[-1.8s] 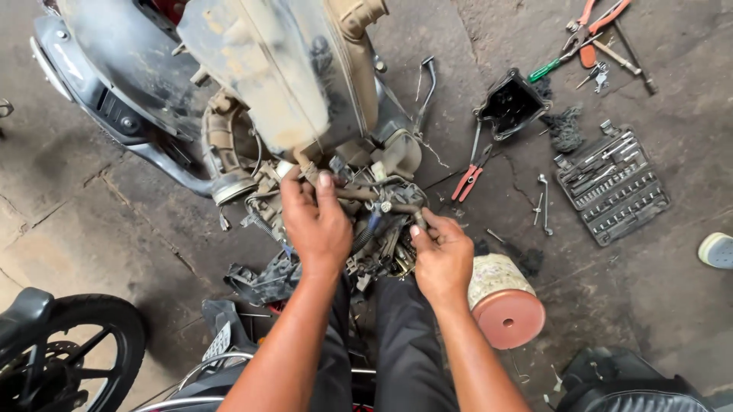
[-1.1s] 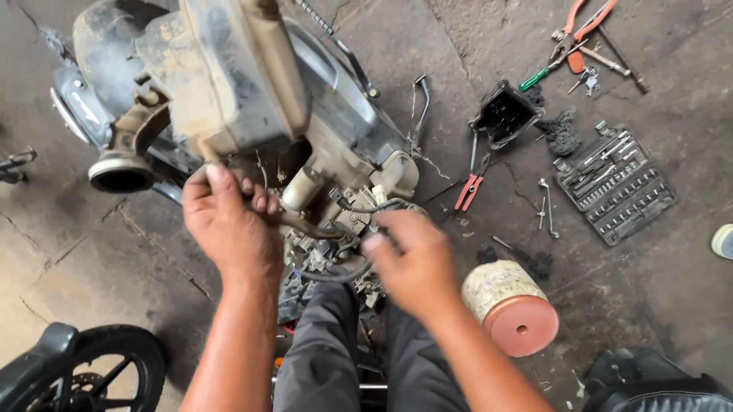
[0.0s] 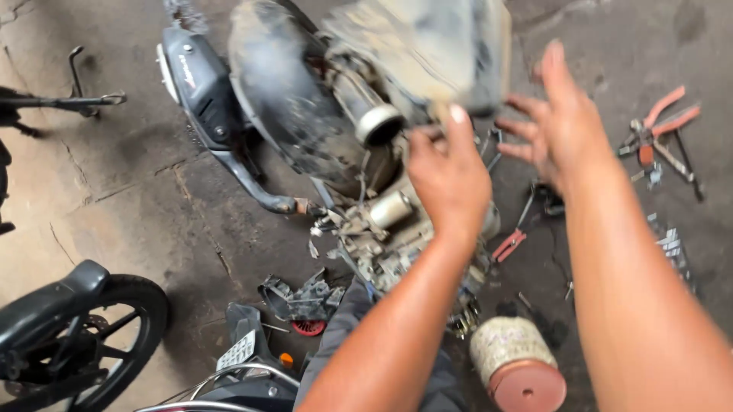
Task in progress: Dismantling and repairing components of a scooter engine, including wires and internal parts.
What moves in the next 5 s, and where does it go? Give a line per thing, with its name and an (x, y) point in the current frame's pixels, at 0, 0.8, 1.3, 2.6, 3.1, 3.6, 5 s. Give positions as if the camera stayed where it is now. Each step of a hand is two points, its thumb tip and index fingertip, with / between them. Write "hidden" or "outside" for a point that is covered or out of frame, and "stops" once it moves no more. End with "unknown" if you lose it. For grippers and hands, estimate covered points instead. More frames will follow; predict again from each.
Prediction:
dusty air filter box with hoses: (424, 57) (404, 30) (282, 288) (206, 222) (178, 206) (171, 221) (171, 221)
scooter engine with rear wheel: (372, 172) (372, 172) (372, 172) hidden (358, 172) (334, 169) (355, 209)
left hand: (456, 110)/(454, 134) (502, 135)/(508, 155) (331, 354)/(307, 304) (200, 252)/(204, 242) (187, 225)/(190, 228) (312, 318)/(307, 301) (349, 339)/(340, 324)
right hand: (559, 56)/(530, 70) outside (227, 336)/(266, 303) unknown

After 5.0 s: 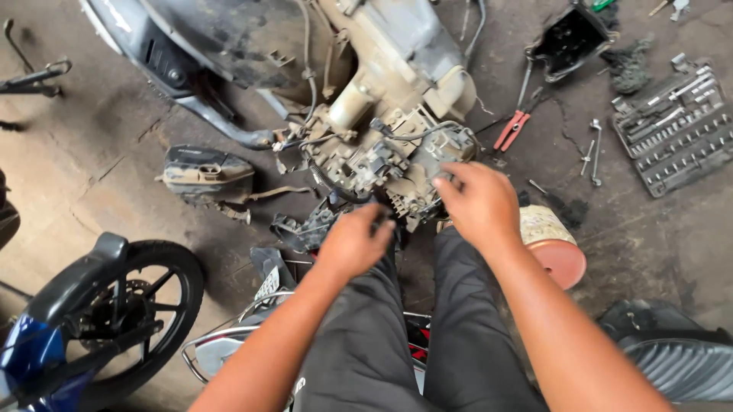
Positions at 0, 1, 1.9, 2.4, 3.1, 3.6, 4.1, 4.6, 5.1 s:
scooter engine with rear wheel: (361, 74) (357, 76) (356, 78) (376, 78) (380, 73) (374, 62) (377, 68) (373, 65) (376, 62)
left hand: (389, 226)/(378, 216) (426, 225)/(413, 202) (440, 220)/(437, 181) (391, 126)/(384, 119) (416, 127)/(410, 120) (418, 123)/(396, 118) (419, 134)/(395, 125) (414, 143)/(400, 142) (436, 129)/(405, 119)
right hand: (438, 184)/(444, 172) (439, 183)/(448, 175) (448, 185)/(457, 184) (418, 187)/(431, 172) (398, 177)/(407, 156) (411, 184)/(422, 152) (457, 176)/(454, 174) (444, 167)/(461, 158) (462, 169)/(468, 161)

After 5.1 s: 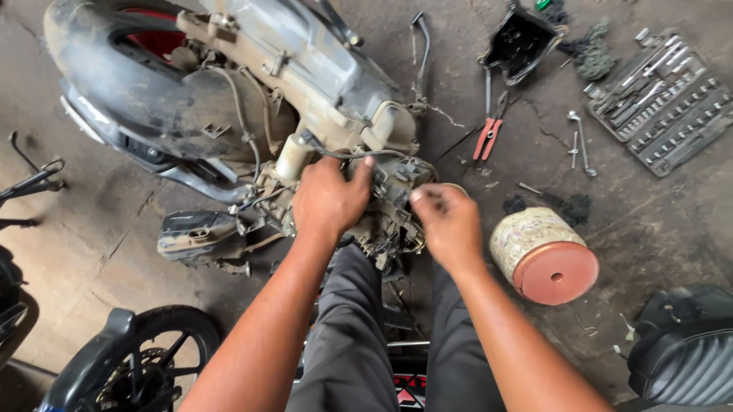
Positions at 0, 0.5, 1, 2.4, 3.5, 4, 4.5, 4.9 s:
scooter engine with rear wheel: (304, 114) (317, 113) (329, 114) (318, 117) (311, 118) stops
sensor cable with black connector: (355, 154) (390, 153) (387, 169) (463, 111) (431, 69) (447, 87) (428, 154) (417, 143)
left hand: (370, 164)/(346, 159) (417, 165)/(413, 145) (413, 165)/(410, 149) (426, 145)/(424, 131) (429, 127)/(419, 119) (426, 203)/(406, 166) (422, 211)/(402, 168) (424, 212)/(399, 168)
right hand: (418, 193)/(426, 183) (425, 171)/(418, 157) (425, 169)/(415, 158) (428, 159)/(423, 156) (421, 155)/(440, 130) (422, 155)/(432, 153) (420, 164)/(435, 162) (421, 160)/(439, 158)

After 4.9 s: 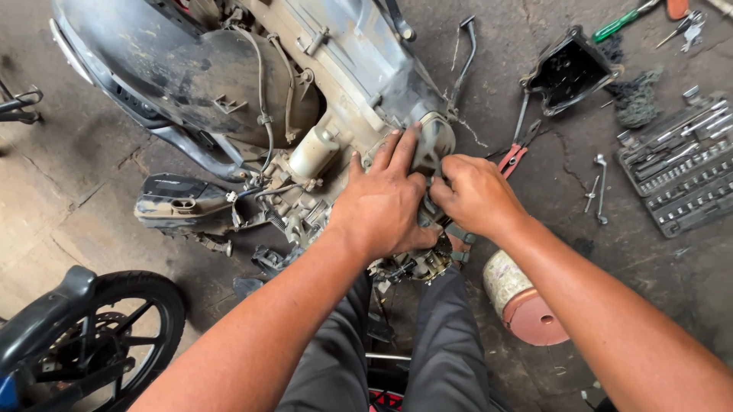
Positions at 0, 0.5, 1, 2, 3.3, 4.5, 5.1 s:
sensor cable with black connector: (438, 166) (438, 110) (403, 127) (419, 147) (416, 129) (404, 139) (406, 146)

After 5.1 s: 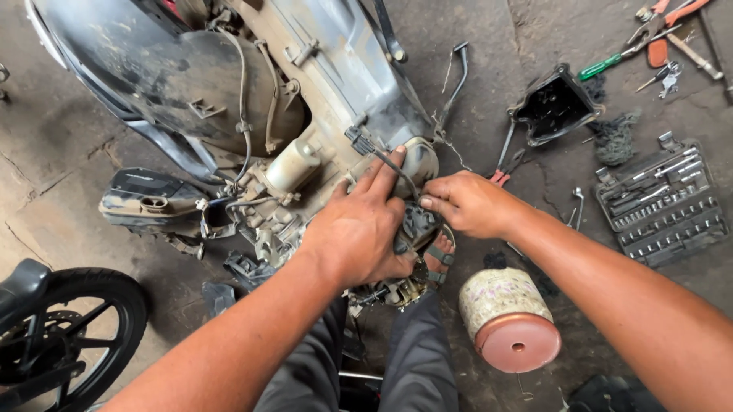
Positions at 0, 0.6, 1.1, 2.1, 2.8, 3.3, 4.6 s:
scooter engine with rear wheel: (309, 126) (315, 124) (315, 125) (308, 117) (314, 126) (331, 130) (329, 128)
sensor cable with black connector: (393, 166) (389, 166) (393, 159) (395, 152) (424, 144) stops
left hand: (401, 263)/(388, 214) (403, 266)/(389, 216) (403, 265)/(391, 214) (403, 267)/(388, 211) (389, 183)/(372, 170) (399, 188)/(344, 184) (360, 166)/(352, 177)
right hand: (426, 206)/(434, 205) (428, 207)/(430, 203) (417, 210)/(429, 217) (421, 201)/(426, 208) (436, 200)/(448, 197) (396, 250)/(411, 231) (412, 239)/(420, 225)

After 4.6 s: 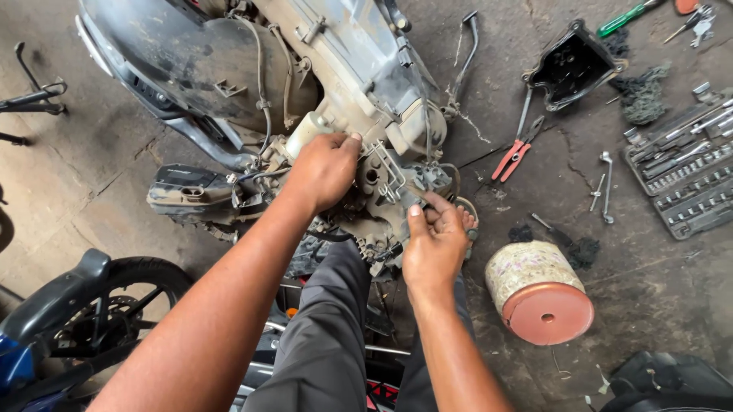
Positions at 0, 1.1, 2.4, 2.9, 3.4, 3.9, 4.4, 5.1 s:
scooter engine with rear wheel: (326, 103) (318, 101) (290, 100) (284, 102) (281, 99) (273, 100) (293, 117) (283, 125)
sensor cable with black connector: (427, 120) (427, 120) (427, 120) (427, 120) (427, 120) (411, 101) (377, 108) (341, 139)
left hand: (357, 137)/(353, 152) (351, 146)/(342, 168) (361, 270)/(348, 238) (374, 281)/(363, 250) (329, 254)/(331, 259) (376, 238)/(355, 237) (382, 200)/(353, 231) (394, 204)/(348, 226)
right hand: (414, 208)/(422, 196) (412, 204)/(425, 199) (383, 219)/(411, 209) (411, 194)/(414, 190) (431, 235)/(430, 234) (436, 154)/(440, 148) (387, 164)/(404, 167) (391, 174)/(405, 166)

